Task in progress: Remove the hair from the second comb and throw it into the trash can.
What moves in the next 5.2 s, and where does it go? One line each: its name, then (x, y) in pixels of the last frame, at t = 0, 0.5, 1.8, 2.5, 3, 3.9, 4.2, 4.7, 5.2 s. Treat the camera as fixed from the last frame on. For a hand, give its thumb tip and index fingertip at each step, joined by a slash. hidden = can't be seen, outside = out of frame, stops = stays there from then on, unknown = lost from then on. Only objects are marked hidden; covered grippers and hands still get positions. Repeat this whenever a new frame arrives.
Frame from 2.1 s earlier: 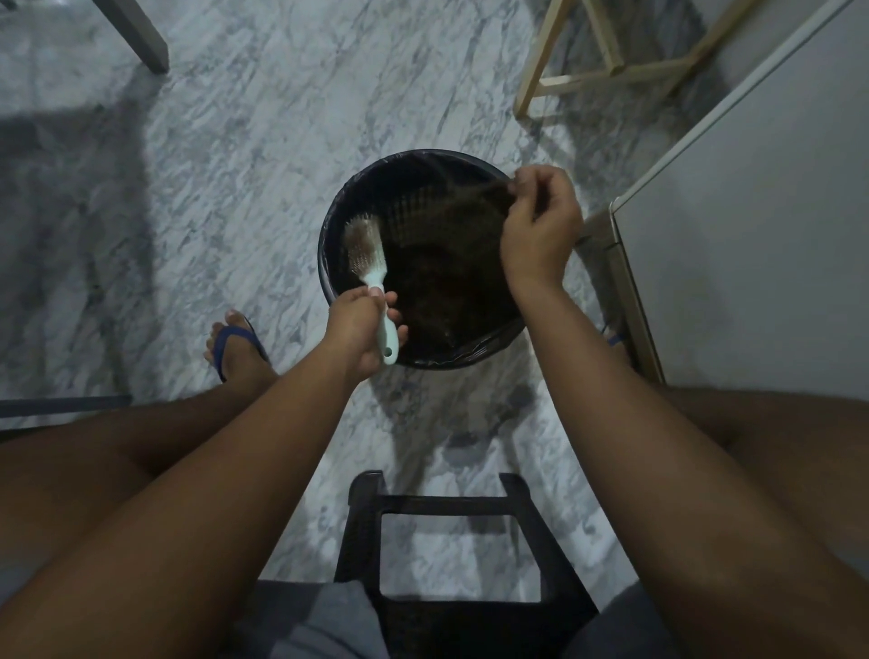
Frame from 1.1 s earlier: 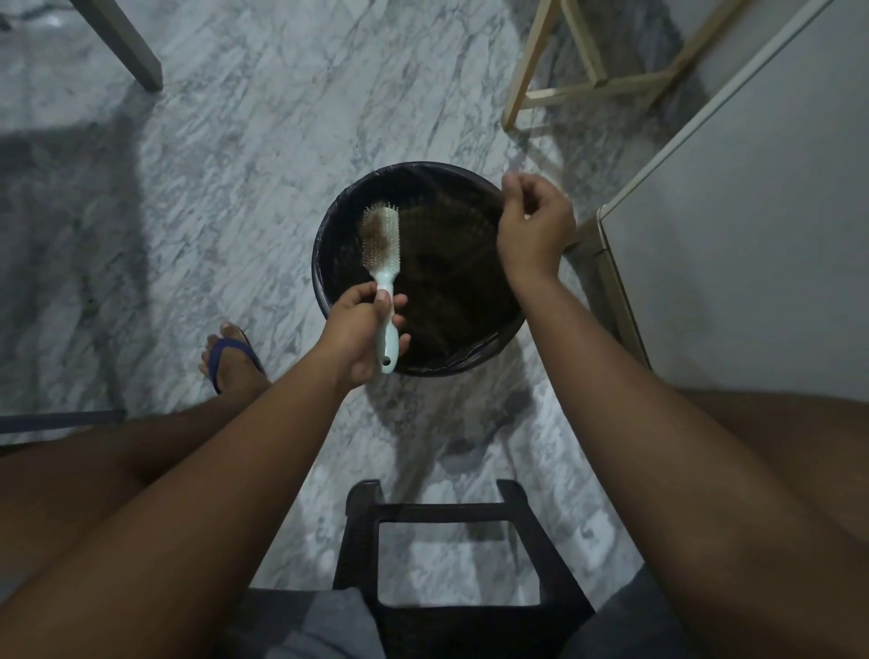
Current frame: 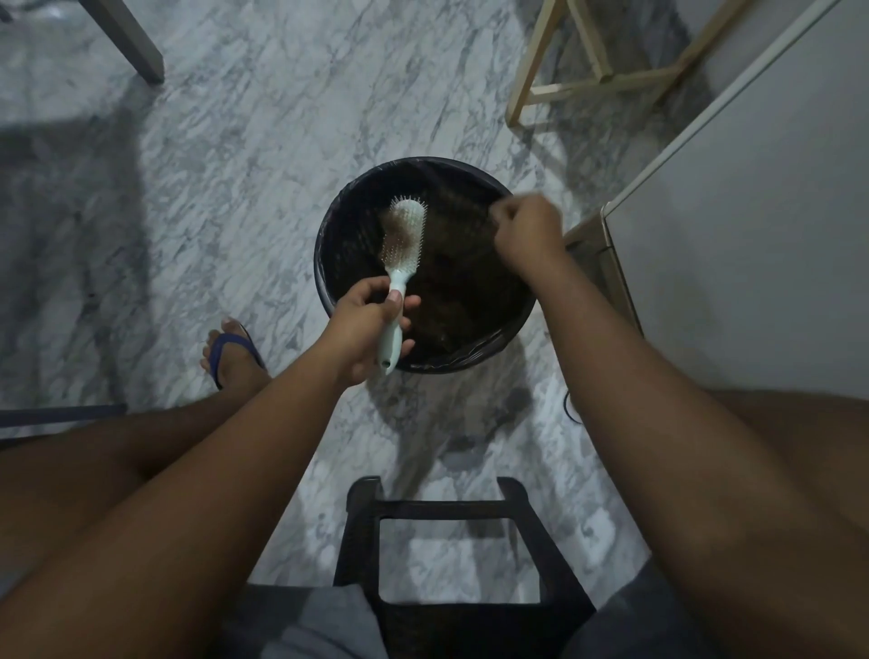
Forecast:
mint green hairbrush: (398, 281) (414, 283) (404, 270) (370, 286) (405, 272) (411, 276) (416, 282) (407, 277) (413, 285)
clump of brown hair: (395, 234) (421, 242) (401, 221) (353, 251) (400, 223) (403, 215) (417, 219) hidden hidden
left hand: (399, 295)/(399, 282) (409, 299)/(411, 286) (402, 283)/(408, 274) (373, 301)/(384, 296) (405, 283)/(408, 272) (413, 287)/(412, 279) (418, 292)/(416, 281) (410, 290)/(408, 280) (417, 295)/(414, 285)
right hand: (498, 215)/(491, 217) (436, 231)/(446, 224) (443, 230)/(438, 250) (608, 144)/(571, 154) (429, 236)/(442, 204) (418, 222)/(444, 183) (427, 221)/(428, 223) (473, 249)/(475, 219) (447, 183)/(450, 195)

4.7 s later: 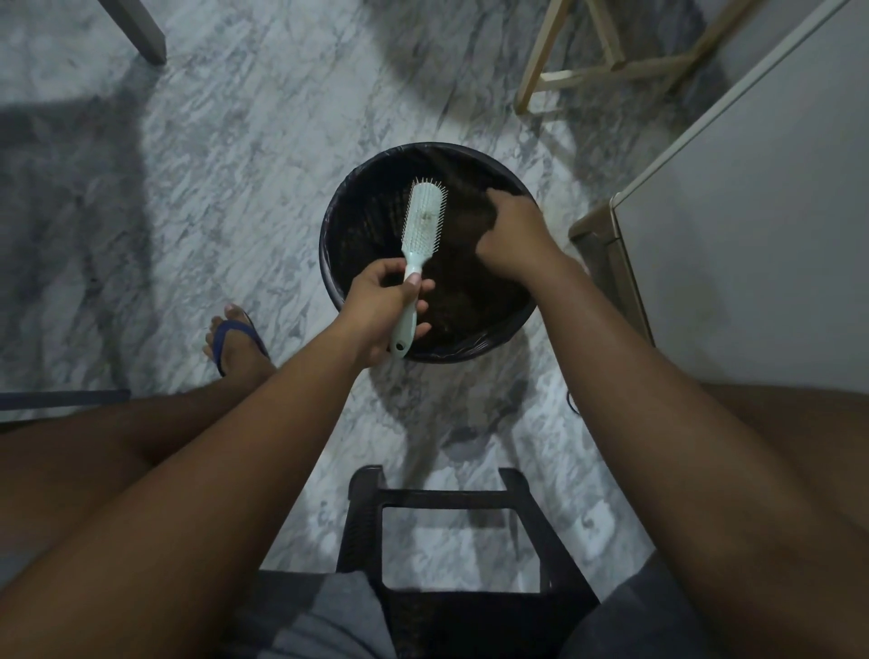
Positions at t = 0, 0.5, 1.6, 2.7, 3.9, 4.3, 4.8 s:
mint green hairbrush: (414, 265) (420, 273) (426, 254) (434, 263) (426, 267) (417, 259) (411, 264)
left hand: (417, 278)/(415, 268) (424, 283)/(421, 273) (430, 276)/(432, 259) (431, 297)/(442, 271) (420, 300)/(434, 274) (418, 285)/(428, 262) (411, 290)/(418, 269)
right hand: (481, 237)/(484, 207) (458, 168)/(460, 180) (417, 228)/(431, 201) (486, 144)/(469, 169) (523, 81)/(546, 151) (443, 199)/(455, 242) (475, 177)/(478, 185)

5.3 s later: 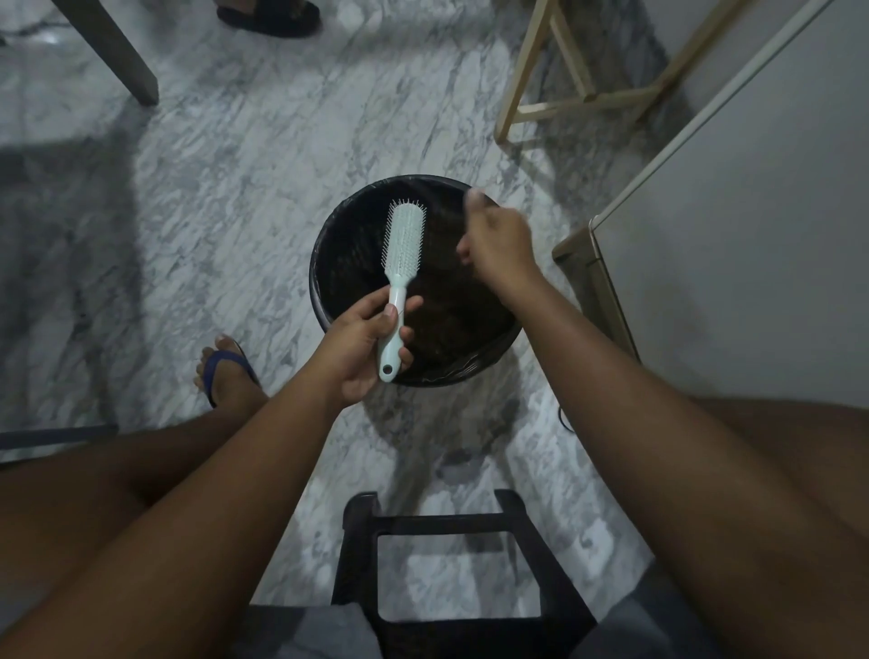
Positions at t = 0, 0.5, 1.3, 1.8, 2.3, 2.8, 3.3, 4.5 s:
mint green hairbrush: (398, 287) (399, 285) (426, 292) (409, 283) (413, 289) (417, 287) (410, 286) (417, 273)
left hand: (399, 311)/(409, 291) (400, 308)/(414, 296) (423, 322)/(434, 305) (411, 310)/(422, 295) (413, 316)/(424, 303) (417, 304)/(434, 301) (407, 302)/(426, 297) (415, 290)/(428, 281)
right hand: (465, 190)/(459, 245) (470, 205)/(459, 222) (419, 196)/(422, 196) (422, 256)/(429, 237) (462, 207)/(464, 212) (440, 216)/(446, 238) (422, 234)/(434, 258) (450, 234)/(446, 238)

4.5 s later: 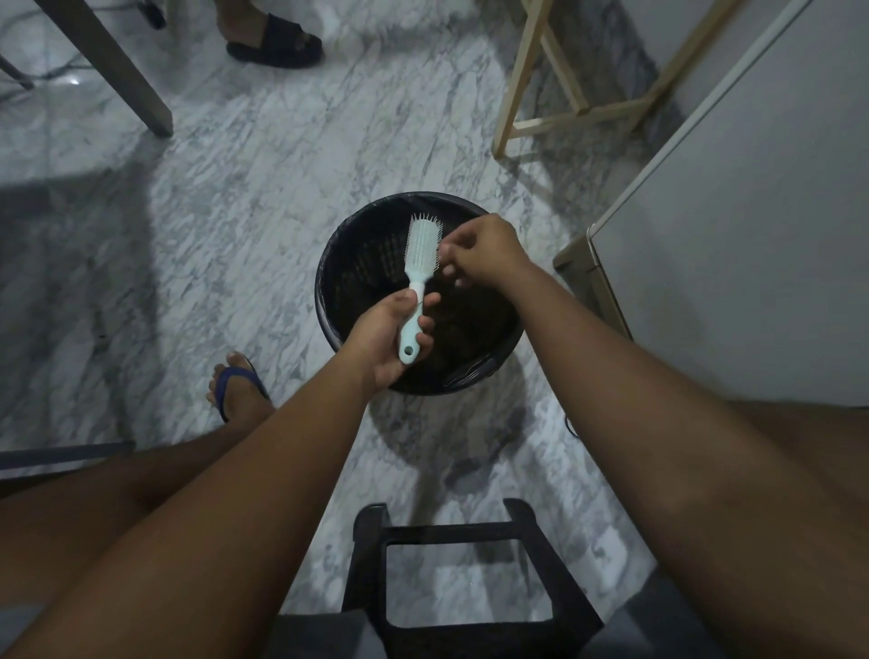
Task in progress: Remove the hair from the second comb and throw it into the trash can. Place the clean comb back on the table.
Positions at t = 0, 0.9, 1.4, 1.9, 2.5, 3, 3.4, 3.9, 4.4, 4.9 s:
mint green hairbrush: (417, 285) (414, 296) (425, 308) (423, 297) (409, 303) (396, 301) (403, 319) (428, 307) outside hidden
left hand: (415, 301)/(428, 293) (412, 312)/(428, 301) (421, 324)/(435, 313) (415, 316)/(436, 311) (404, 320)/(422, 317) (396, 319)/(411, 316) (406, 337)/(414, 340) (434, 329)/(443, 328) outside unknown
right hand: (448, 247)/(444, 251) (425, 272)/(429, 263) (420, 220)/(429, 229) (432, 271)/(437, 227) (423, 280)/(439, 214) (453, 274)/(453, 266) (438, 325)/(452, 274) (457, 300)/(473, 246) outside unknown

